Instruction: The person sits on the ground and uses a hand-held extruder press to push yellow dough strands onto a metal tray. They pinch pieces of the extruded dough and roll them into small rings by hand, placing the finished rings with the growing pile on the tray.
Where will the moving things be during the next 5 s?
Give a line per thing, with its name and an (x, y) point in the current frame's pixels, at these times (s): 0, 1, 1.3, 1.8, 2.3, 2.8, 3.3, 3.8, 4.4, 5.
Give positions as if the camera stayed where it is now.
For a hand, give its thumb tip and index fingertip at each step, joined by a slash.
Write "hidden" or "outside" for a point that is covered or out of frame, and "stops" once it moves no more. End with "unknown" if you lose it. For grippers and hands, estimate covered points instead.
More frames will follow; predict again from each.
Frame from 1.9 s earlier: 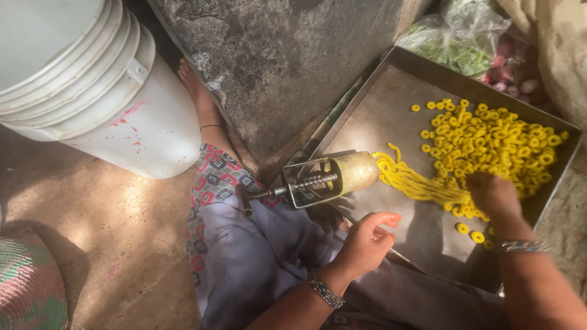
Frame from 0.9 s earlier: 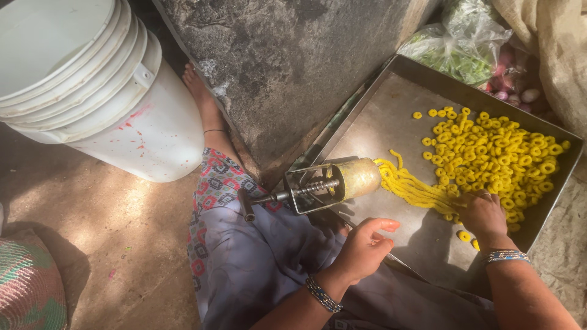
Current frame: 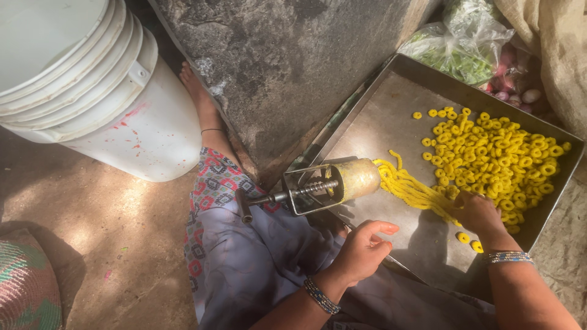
yellow dough strand: hidden (430, 171) (431, 208) (428, 264) (438, 270) (427, 274) (428, 273) (436, 274) (430, 278) (433, 274)
left hand: (388, 246)/(396, 230) (388, 243)/(394, 226) (419, 236)/(411, 203) (433, 270)/(434, 262) (437, 279)/(442, 270) (422, 290)/(430, 243) (434, 278)/(436, 272) (435, 277)/(441, 271) (423, 290)/(436, 245) (432, 276)/(434, 263)
right hand: (438, 205)/(450, 198) (453, 176)/(458, 162) (452, 213)/(447, 197) (459, 271)/(451, 262) (458, 280)/(465, 271) (472, 264)/(472, 232) (453, 278)/(447, 275) (456, 287)/(466, 278) (461, 287)/(459, 260) (444, 288)/(450, 273)

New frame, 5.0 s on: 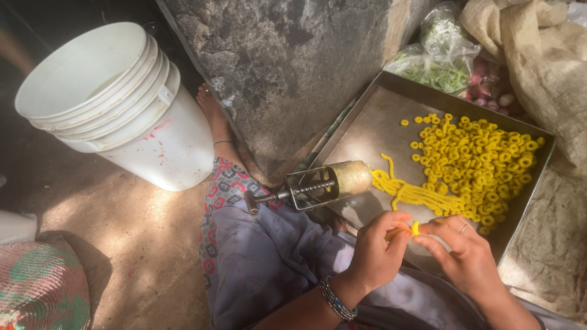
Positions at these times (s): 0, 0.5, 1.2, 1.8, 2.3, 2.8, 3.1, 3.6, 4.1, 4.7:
yellow dough strand: (408, 230) (404, 237) (402, 227) (400, 236) (406, 235) (400, 233) (410, 234) (397, 236) (404, 226) (427, 218)
left hand: (406, 230)/(407, 218) (409, 242)/(416, 233) (406, 230)/(398, 216) (403, 233)/(410, 227) (401, 223)/(403, 205) (401, 236)/(403, 229) (401, 233)/(408, 225) (396, 243)/(408, 220) (398, 228)/(404, 221) (392, 232)/(393, 197)
right hand: (420, 243)/(424, 230) (425, 242)/(435, 234) (429, 238)/(425, 236) (422, 242)/(431, 231) (444, 231)/(440, 206) (423, 237)/(417, 235) (416, 246)/(421, 234) (455, 221)/(466, 205) (416, 234)/(413, 232) (438, 212)/(433, 208)

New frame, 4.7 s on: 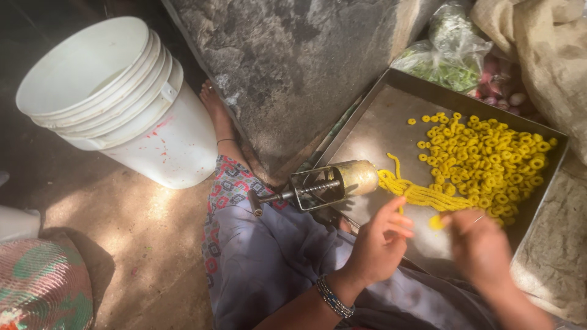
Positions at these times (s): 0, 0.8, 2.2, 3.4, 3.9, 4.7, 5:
yellow dough strand: hidden (399, 192) (432, 244) (406, 242) (408, 242) (419, 244) (407, 249)
left hand: (400, 237)/(402, 201) (376, 223)/(376, 194) (383, 227)/(386, 209) (409, 244)/(416, 238) (407, 256)/(414, 212) (411, 243)/(414, 229) (408, 255)/(418, 240)
right hand: (448, 217)/(444, 213) (400, 196)/(404, 191) (429, 210)/(428, 202) (433, 250)/(439, 238) (449, 236)/(458, 208) (424, 258)/(430, 243) (426, 256)/(436, 243)

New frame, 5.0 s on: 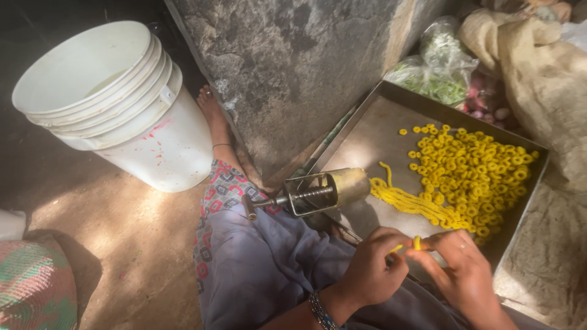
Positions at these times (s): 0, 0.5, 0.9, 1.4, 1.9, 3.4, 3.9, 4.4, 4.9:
yellow dough strand: (398, 248) (399, 258) (398, 252) (402, 256) (392, 258) (385, 256) (395, 251) (391, 251) (373, 248)
left hand: (400, 254)/(409, 240) (394, 268)/(404, 225) (398, 253)/(397, 243) (397, 256)/(400, 245) (391, 273)/(402, 232) (401, 254)/(398, 234) (394, 252)/(392, 240) (383, 251)/(389, 240) (375, 255)/(385, 246)
right hand: (417, 256)/(427, 243) (418, 264)/(416, 241) (423, 260)/(419, 259) (417, 269)/(425, 256) (459, 243)/(465, 218) (442, 250)/(448, 233) (417, 255)/(417, 251) (393, 265)/(400, 253) (410, 245)/(414, 242)

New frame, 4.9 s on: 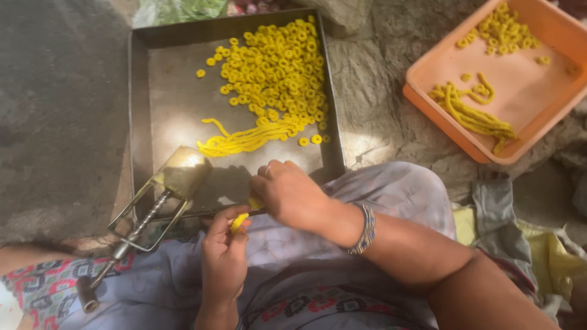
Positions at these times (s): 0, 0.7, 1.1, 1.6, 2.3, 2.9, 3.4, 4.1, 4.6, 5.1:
yellow dough strand: (239, 221) (225, 205) (232, 205) (251, 179) hidden hidden hidden hidden hidden hidden
yellow dough strand: hidden hidden hidden hidden (251, 133) (220, 175) (234, 197) (239, 217) (239, 219) (224, 217)
left hand: (247, 224)/(248, 209) (222, 223)/(215, 211) (225, 226)/(204, 198) (225, 219)/(203, 192) (196, 211)/(178, 187) (219, 204)/(195, 179) (235, 198)/(227, 192) (246, 219)/(246, 199) (246, 223)/(214, 188) (231, 214)/(224, 204)
right hand: (258, 196)/(259, 191) (228, 213)/(232, 214) (239, 218)/(242, 205) (262, 172)/(252, 167) (258, 128)/(258, 124) (222, 176)/(219, 161) (257, 177)/(258, 186) (251, 205)/(261, 189) (243, 215)/(226, 208) (241, 206)/(237, 201)

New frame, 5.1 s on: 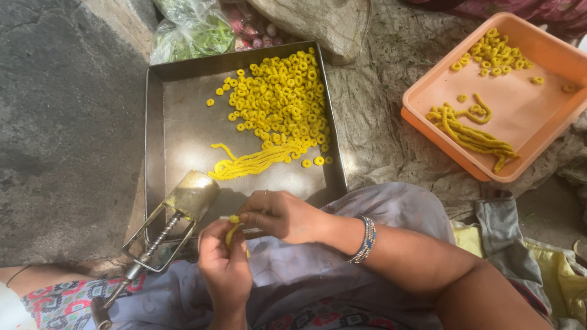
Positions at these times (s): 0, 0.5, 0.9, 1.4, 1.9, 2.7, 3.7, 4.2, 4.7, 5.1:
yellow dough strand: (231, 236) (233, 254) (235, 241) (240, 240) (242, 237) (240, 239) (233, 229) (229, 232) (233, 237) (233, 221)
left hand: (238, 233)/(231, 224) (221, 239)/(214, 225) (243, 240)/(240, 221) (243, 240)/(215, 212) (233, 233)/(223, 221) (243, 244)/(240, 223) (229, 237)/(218, 225) (228, 243)/(228, 231) (236, 248)/(210, 211) (226, 235)/(219, 228)
right hand: (246, 225)/(243, 221) (248, 239)/(248, 225) (257, 218)/(254, 214) (251, 242)/(229, 231) (247, 233)/(246, 222) (255, 217)/(255, 211) (244, 237)/(241, 223) (245, 234)/(247, 222) (259, 196)/(243, 173) (245, 224)/(238, 210)

